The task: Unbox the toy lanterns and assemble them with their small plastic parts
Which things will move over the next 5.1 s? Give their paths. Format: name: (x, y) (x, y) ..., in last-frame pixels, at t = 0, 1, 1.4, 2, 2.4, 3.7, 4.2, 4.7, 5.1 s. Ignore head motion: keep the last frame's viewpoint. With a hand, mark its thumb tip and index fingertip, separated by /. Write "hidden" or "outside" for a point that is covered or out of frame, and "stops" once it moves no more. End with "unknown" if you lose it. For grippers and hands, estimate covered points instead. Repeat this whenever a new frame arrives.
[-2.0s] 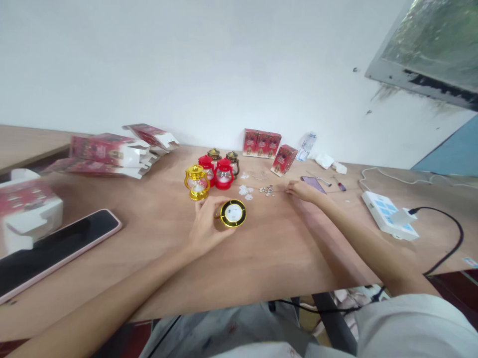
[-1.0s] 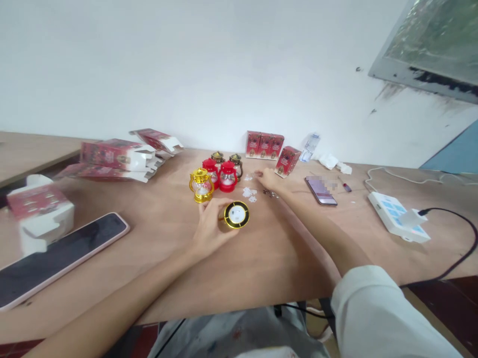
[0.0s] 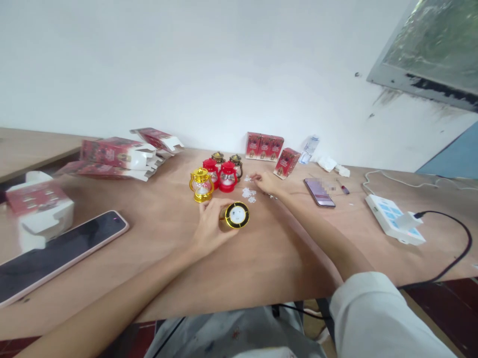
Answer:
gold toy lantern: (235, 215) (241, 225) (242, 225) (244, 226) (240, 228) (236, 233) (225, 264) (224, 270) (227, 259)
left hand: (235, 223)/(235, 205) (243, 226)/(247, 215) (244, 225)/(247, 216) (246, 227)/(249, 214) (246, 232)/(248, 216) (246, 253)/(255, 220) (239, 278)/(251, 264) (238, 279)/(245, 269) (237, 259)/(251, 255)
right hand: (255, 179)/(250, 178) (250, 233)/(245, 227) (251, 234)/(246, 228) (253, 232)/(250, 229) (252, 236)/(247, 226) (253, 248)/(247, 240) (239, 283)/(236, 255) (239, 300)/(239, 261) (252, 241)/(253, 243)

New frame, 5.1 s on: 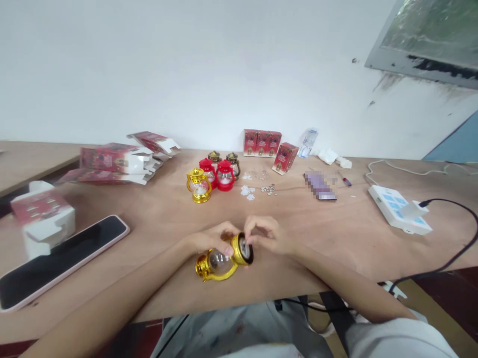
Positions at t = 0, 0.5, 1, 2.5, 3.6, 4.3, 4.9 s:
gold toy lantern: (223, 258) (223, 208) (232, 215) (233, 212) (233, 209) (219, 200) (218, 188)
left hand: (233, 257)/(249, 252) (238, 219)/(231, 193) (237, 221)/(240, 203) (241, 219)/(238, 197) (232, 212)/(245, 205) (234, 204)/(242, 199) (247, 205)/(252, 204)
right hand: (248, 239)/(250, 240) (255, 194)/(255, 195) (243, 214)/(241, 211) (245, 211)/(240, 213) (244, 215)/(244, 219) unknown

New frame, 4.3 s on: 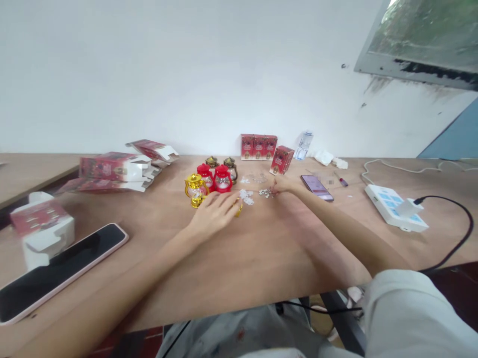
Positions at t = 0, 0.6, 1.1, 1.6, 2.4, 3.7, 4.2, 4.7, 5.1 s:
gold toy lantern: (217, 205) (215, 193) (227, 185) stops
red lantern box: (282, 160) (282, 160) (278, 161) (285, 158) (244, 198) (227, 202) (235, 199) (221, 173) (203, 138)
left hand: (232, 208)/(240, 203) (246, 208)/(251, 207) (239, 236)/(244, 228) (209, 206)/(188, 183) (215, 208)/(213, 191) (207, 198)/(209, 199) (215, 208)/(204, 192) unknown

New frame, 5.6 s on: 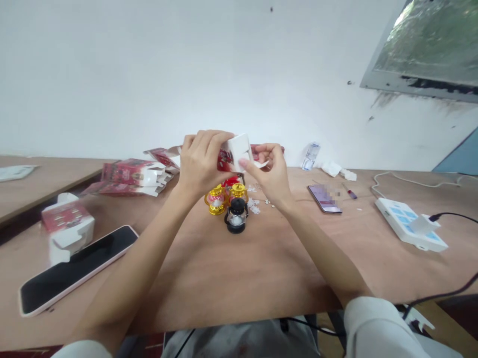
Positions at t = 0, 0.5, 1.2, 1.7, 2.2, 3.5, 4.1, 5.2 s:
gold toy lantern: (216, 200) (216, 200) (216, 200) (216, 200) (217, 194) (216, 187) stops
red toy lantern: (231, 182) (231, 182) (231, 182) (231, 182) (233, 177) (232, 168) stops
bronze toy lantern: (239, 172) (239, 172) (239, 172) (239, 172) (234, 169) (233, 162) stops
black toy lantern: (236, 215) (236, 215) (236, 215) (236, 215) (236, 215) (236, 215) (239, 217) (219, 213)
red lantern box: (233, 154) (240, 168) (160, 161) (132, 205) stops
left hand: (238, 164)/(234, 137) (245, 180)/(244, 154) (151, 169)/(163, 159) (167, 213)/(165, 176) (225, 202)/(225, 173) unknown
right hand: (243, 162)/(256, 150) (262, 163)/(241, 151) (266, 166)/(255, 158) (244, 204)/(247, 169) (234, 204)/(235, 166) (237, 184)/(242, 169) (238, 228)/(237, 204) (257, 209)/(256, 213)

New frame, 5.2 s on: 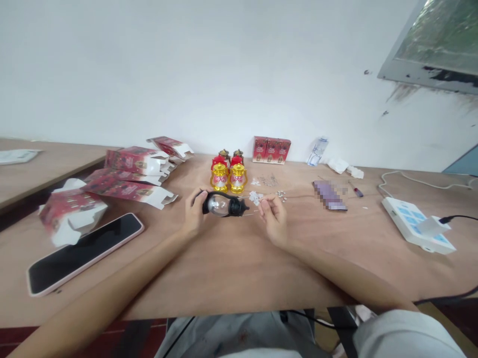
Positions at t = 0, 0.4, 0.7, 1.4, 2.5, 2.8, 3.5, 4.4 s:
black toy lantern: (223, 205) (226, 210) (210, 190) (227, 208) (222, 202) stops
left hand: (209, 193)/(212, 197) (213, 197)/(214, 204) (206, 188)/(190, 186) (231, 214)/(228, 197) (226, 208)/(222, 192) (227, 209)/(221, 195) (223, 207)/(220, 200) (224, 209)/(217, 194)
right hand: (262, 202)/(260, 207) (253, 204)/(253, 210) (280, 170)/(277, 175) (232, 204)/(236, 206) (238, 191)/(237, 192) (224, 206)/(226, 206) (229, 207)/(225, 210) unknown

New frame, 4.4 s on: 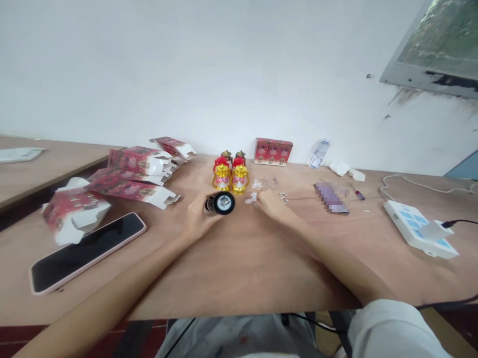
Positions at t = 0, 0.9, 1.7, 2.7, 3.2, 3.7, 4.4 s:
black toy lantern: (221, 204) (225, 208) (228, 208) (224, 202) (219, 201) (216, 187) (219, 191)
left hand: (226, 209)/(220, 194) (231, 211)/(223, 203) (232, 211)/(222, 204) (228, 205)/(220, 196) (226, 208)/(238, 210) (224, 200)/(233, 201) (230, 216)/(242, 212)

